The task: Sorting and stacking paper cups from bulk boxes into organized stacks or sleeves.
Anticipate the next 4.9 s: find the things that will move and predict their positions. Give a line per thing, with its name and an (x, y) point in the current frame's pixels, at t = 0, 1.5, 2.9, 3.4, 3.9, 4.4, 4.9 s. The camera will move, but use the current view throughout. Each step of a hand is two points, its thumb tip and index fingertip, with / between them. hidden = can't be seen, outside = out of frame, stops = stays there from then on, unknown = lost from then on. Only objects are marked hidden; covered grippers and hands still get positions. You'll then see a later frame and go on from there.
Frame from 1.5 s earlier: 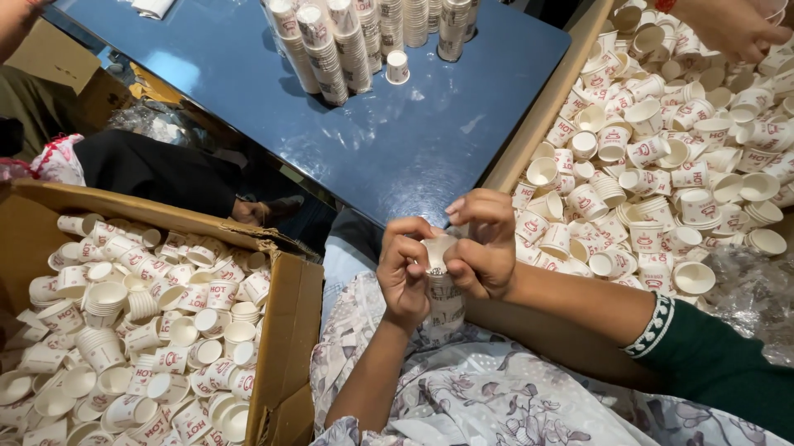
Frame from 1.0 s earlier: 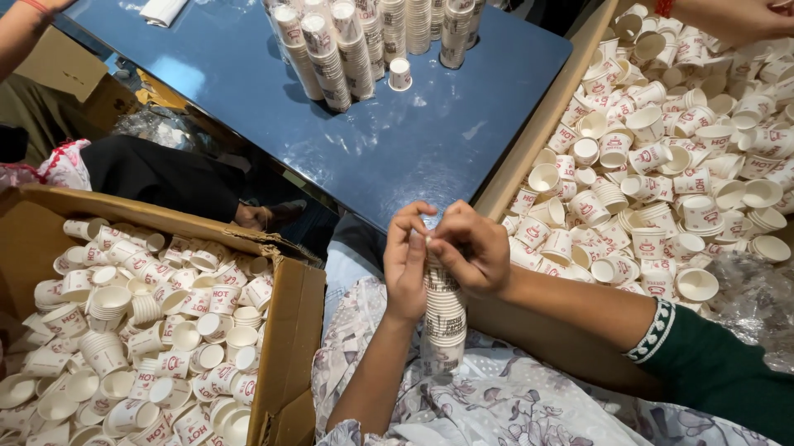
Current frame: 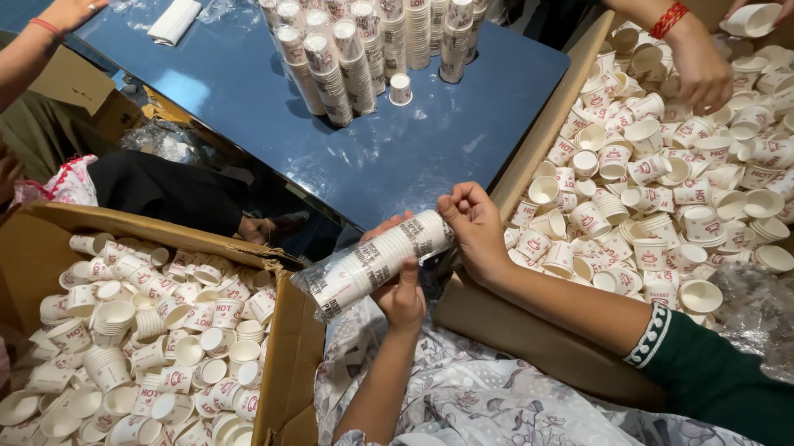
sleeved stack of paper cups: (376, 261) (353, 103) (361, 87) stops
stack of nested paper cups: (399, 89) (399, 89) (505, 185) (549, 214) (551, 212) (549, 200) (540, 206)
white paper cup: hidden hidden hidden (568, 206) (564, 186) (552, 197) hidden
left hand: (419, 258)/(384, 230) (374, 127)/(337, 123) (492, 180)/(499, 165) (531, 208)/(536, 199) (534, 209)/(533, 201) (525, 202)/(523, 191) (529, 207)/(530, 192)
right hand: (449, 198)/(448, 202) (429, 198)/(436, 176) (537, 164)/(534, 148) (569, 214)/(574, 189) (572, 199)/(584, 198) (572, 214)/(571, 204) (564, 206)/(565, 184)

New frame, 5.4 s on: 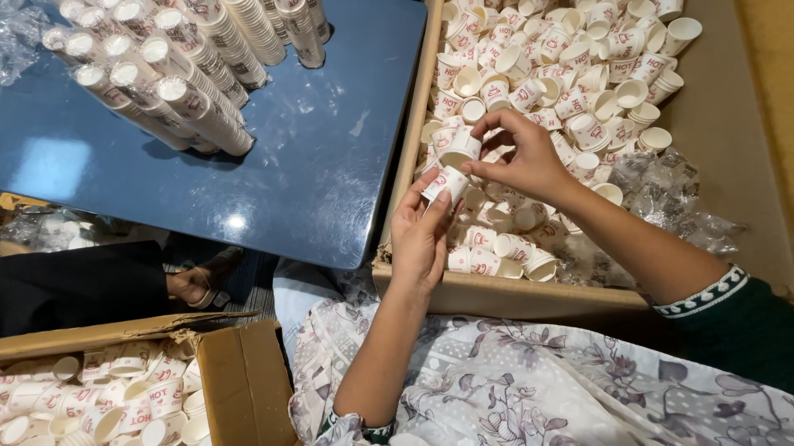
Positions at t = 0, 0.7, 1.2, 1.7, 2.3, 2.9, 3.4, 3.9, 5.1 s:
stack of nested paper cups: (445, 188) (444, 192) (436, 189) (457, 187) (452, 192) (446, 187) (445, 195) (444, 202) (452, 209)
few nested paper cups: hidden (484, 174) (473, 167) (466, 175) hidden hidden hidden hidden hidden
white paper cup: hidden hidden hidden hidden (482, 127) (450, 167) hidden hidden hidden
left hand: (444, 194)/(437, 172) (436, 194)/(432, 172) (430, 192)/(430, 172) (455, 194)/(452, 177) (436, 193)/(445, 182) (442, 184)/(437, 170) (449, 202)/(445, 186) (451, 202)/(448, 191) (454, 210)/(447, 196)
right hand: (467, 181)/(473, 152) (485, 173)/(482, 152) (479, 168)/(458, 152) (474, 156)/(451, 152) (479, 145)/(473, 124) (465, 157)/(451, 151) (470, 195)/(463, 171) (472, 190)/(451, 162) (492, 191)/(504, 180)

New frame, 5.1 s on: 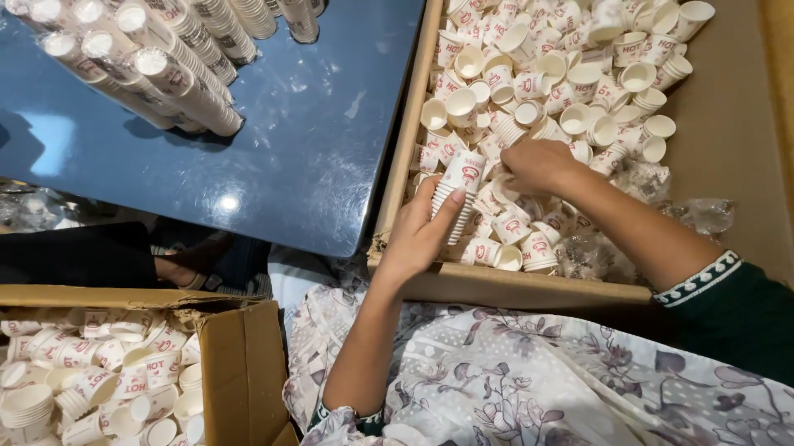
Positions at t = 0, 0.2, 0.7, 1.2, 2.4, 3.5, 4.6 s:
left hand: (458, 193)/(451, 179) (464, 198)/(456, 190) (453, 187)/(442, 156) (455, 190)/(446, 161) (458, 197)/(449, 166) (460, 192)/(445, 151) (462, 193)/(455, 155)
right hand: (497, 176)/(509, 165) (490, 156)/(501, 151) (481, 135)/(472, 129) (487, 148)/(493, 116) (482, 166)/(487, 125) (522, 50)/(533, 64) (500, 182)/(489, 142)

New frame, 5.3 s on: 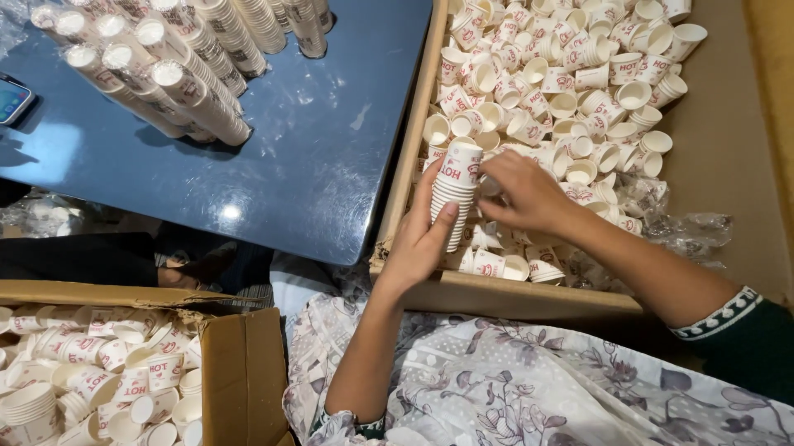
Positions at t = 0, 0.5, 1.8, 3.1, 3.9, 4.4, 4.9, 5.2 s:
stack of nested paper cups: (454, 190) (463, 199) (471, 191) (462, 188) (480, 191) (473, 187) (476, 189) (480, 189)
white paper cup: hidden hidden hidden (536, 170) (502, 151) hidden hidden hidden
left hand: (455, 202)/(445, 160) (460, 205)/(452, 163) (464, 208)/(453, 154) (460, 207)/(449, 157) (467, 213)/(460, 163) stops
right hand: (484, 193)/(482, 163) (517, 139)/(499, 140) (484, 194)/(473, 164) (508, 168)/(497, 129) (523, 145)/(502, 117) (490, 188)/(491, 172) (529, 133)/(535, 84) (553, 103)/(557, 64)

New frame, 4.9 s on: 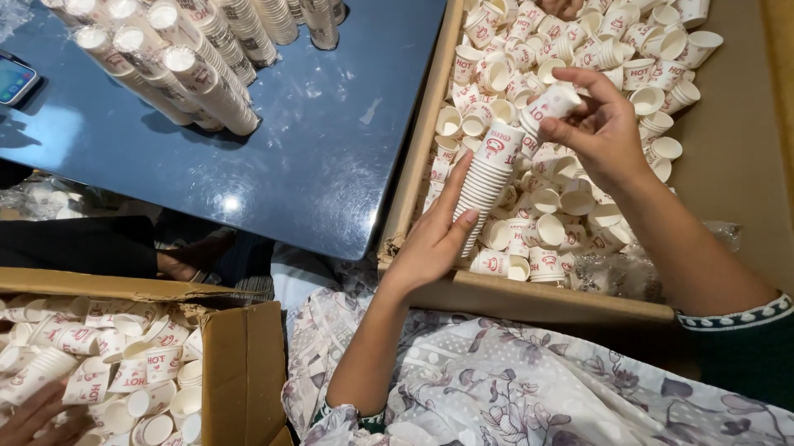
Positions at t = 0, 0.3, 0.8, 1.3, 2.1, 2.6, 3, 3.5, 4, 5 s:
stack of nested paper cups: (485, 186) (489, 186) (488, 185) (476, 169) (498, 180) (498, 180) (437, 139) (306, 140) (325, 155) (325, 155)
clear printed plastic sleeve: hidden hidden hidden hidden hidden hidden hidden (611, 248) (582, 153) (461, 127)
short stack of paper cups: (550, 110) (556, 102) (549, 106) (490, 122) hidden hidden hidden hidden hidden hidden
left hand: (476, 210)/(464, 153) (478, 210)/(469, 154) (478, 211)/(469, 154) (471, 204)/(455, 148) (478, 216)/(476, 159) (477, 220)/(472, 167) (438, 193)/(427, 146) (333, 173)/(290, 150) (324, 181)/(289, 176) (374, 217)/(377, 180)
right hand: (540, 133)/(547, 85) (566, 104)/(571, 66) (564, 100)/(549, 78) (514, 152)/(496, 124) (528, 141)/(544, 103) (494, 180)/(475, 173) (606, 92)/(614, 55) (612, 252)/(599, 222) (614, 104)/(612, 97) (397, 138)/(356, 157)

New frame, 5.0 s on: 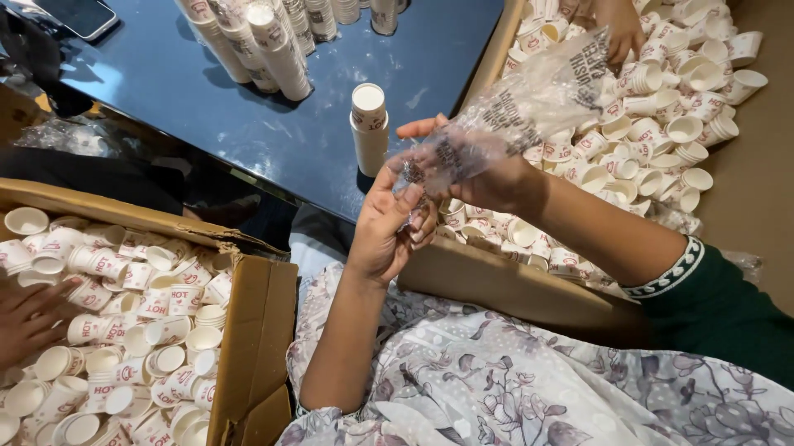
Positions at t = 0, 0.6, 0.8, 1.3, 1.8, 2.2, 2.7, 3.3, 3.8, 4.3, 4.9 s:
stack of nested paper cups: (370, 130) (370, 130) (370, 130) (370, 130) (350, 175) (336, 204) (416, 275) (394, 270) (383, 254) (366, 258) (373, 277)
clear printed plastic sleeve: (509, 118) (438, 161) (426, 88) (400, 83) (339, 177) (329, 210) (417, 275) (395, 270) (384, 255) (367, 261) (374, 277)
left hand: (414, 188)/(421, 158) (350, 117)/(371, 124) (341, 101)/(356, 106) (328, 113)/(348, 143) (359, 174)/(360, 183) (350, 171)/(354, 181) (334, 173)/(336, 189) (360, 199)/(370, 196) (339, 203)/(359, 214) (317, 194)/(342, 211) (338, 187)/(358, 179)
right hand: (447, 119)/(404, 135) (398, 107)/(400, 88) (394, 80)/(392, 66) (390, 107)/(390, 88) (374, 154)/(378, 156) (371, 150)/(367, 151) (371, 173)/(368, 190) (404, 161)/(395, 176) (405, 151)/(394, 149) (358, 194)/(363, 199) (358, 192)/(368, 213)

